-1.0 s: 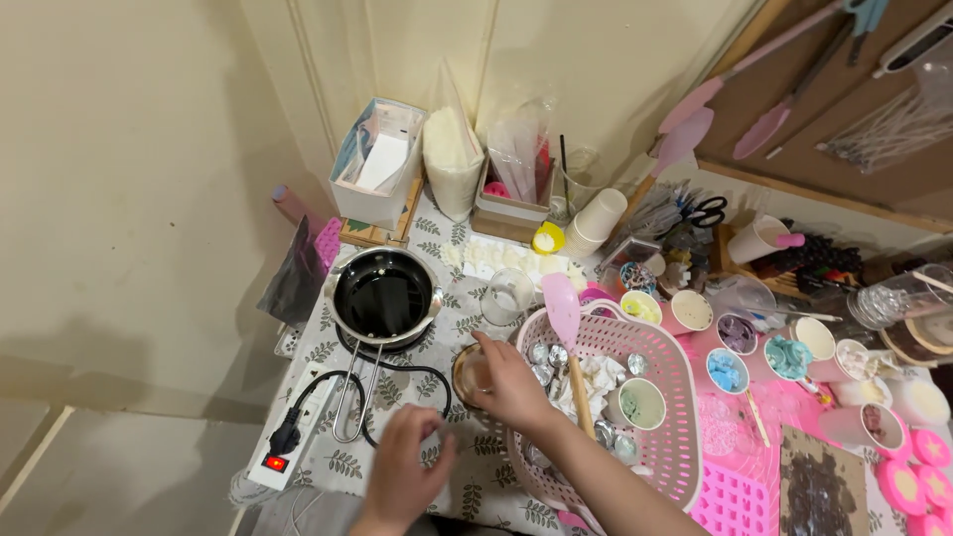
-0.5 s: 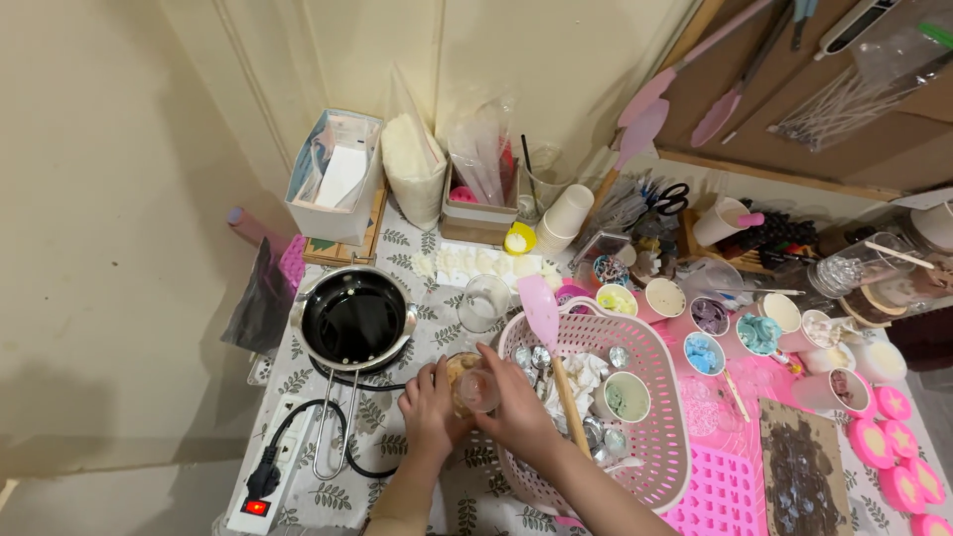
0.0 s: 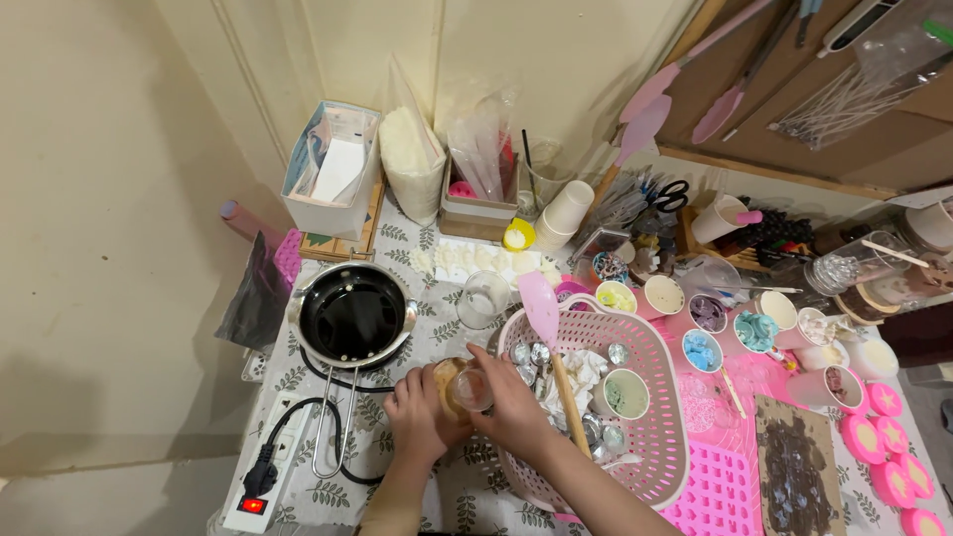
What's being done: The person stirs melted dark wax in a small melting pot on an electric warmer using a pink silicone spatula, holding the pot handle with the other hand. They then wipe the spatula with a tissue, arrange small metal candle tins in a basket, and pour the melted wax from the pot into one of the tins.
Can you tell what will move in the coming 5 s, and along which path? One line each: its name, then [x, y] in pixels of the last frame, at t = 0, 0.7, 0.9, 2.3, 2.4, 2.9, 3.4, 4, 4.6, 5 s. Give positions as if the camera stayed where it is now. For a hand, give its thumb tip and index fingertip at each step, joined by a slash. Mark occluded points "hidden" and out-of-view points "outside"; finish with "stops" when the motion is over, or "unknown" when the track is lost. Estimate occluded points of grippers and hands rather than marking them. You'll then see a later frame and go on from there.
steel melting pot with wire handle: [353, 314] [353, 314] [353, 314] [378, 388] [379, 389] [388, 391] [394, 390] stops
small clear candle cup: [472, 390] [449, 407] stops
round wooden coaster: [454, 386] [452, 409] stops
left hand: [471, 420]/[428, 364] [380, 440]/[348, 425] [345, 407]/[300, 394] [362, 461]/[376, 500] [363, 464]/[376, 504] [370, 466]/[379, 508] [374, 465]/[379, 507] [378, 464]/[380, 504] stops
right hand: [473, 411]/[473, 346] [448, 426]/[447, 366] [445, 427]/[450, 364] [486, 430]/[524, 367] [488, 430]/[525, 369] [490, 436]/[527, 377] [489, 439]/[524, 383] stops

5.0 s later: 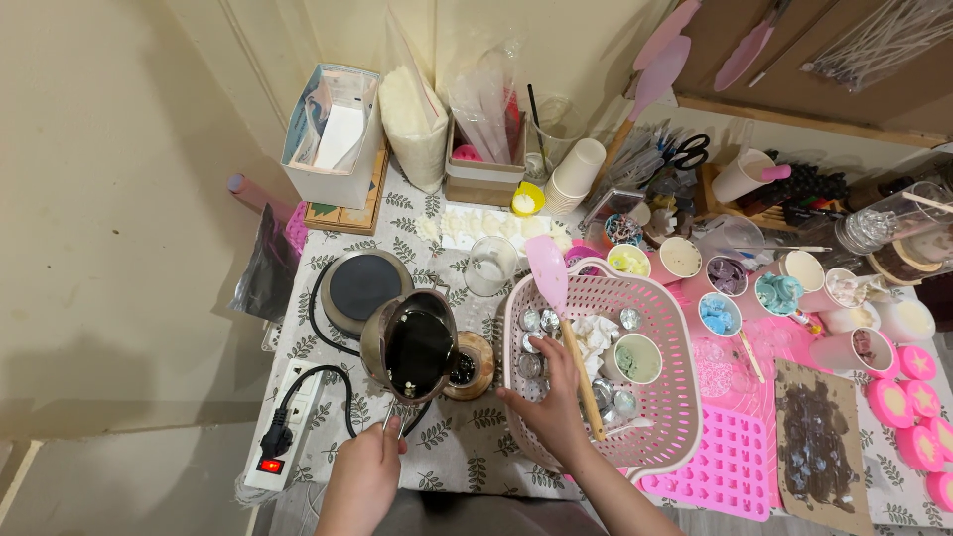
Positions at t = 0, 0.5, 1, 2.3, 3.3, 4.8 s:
steel melting pot with wire handle: [410, 345] [410, 344] [410, 343] [363, 282] [370, 276] [358, 283]
small clear candle cup: [465, 366] [465, 366] [465, 366] [461, 359] [464, 356] [591, 367]
left hand: [396, 418]/[397, 452] [395, 417]/[397, 450] [395, 417]/[396, 448] [350, 344]/[369, 374] [352, 338]/[375, 366] [556, 408]/[578, 329]
right hand: [501, 395]/[535, 341] [501, 395]/[533, 340] [503, 397]/[535, 342] [471, 391]/[482, 323] [461, 383]/[474, 329] [575, 397]/[598, 337]

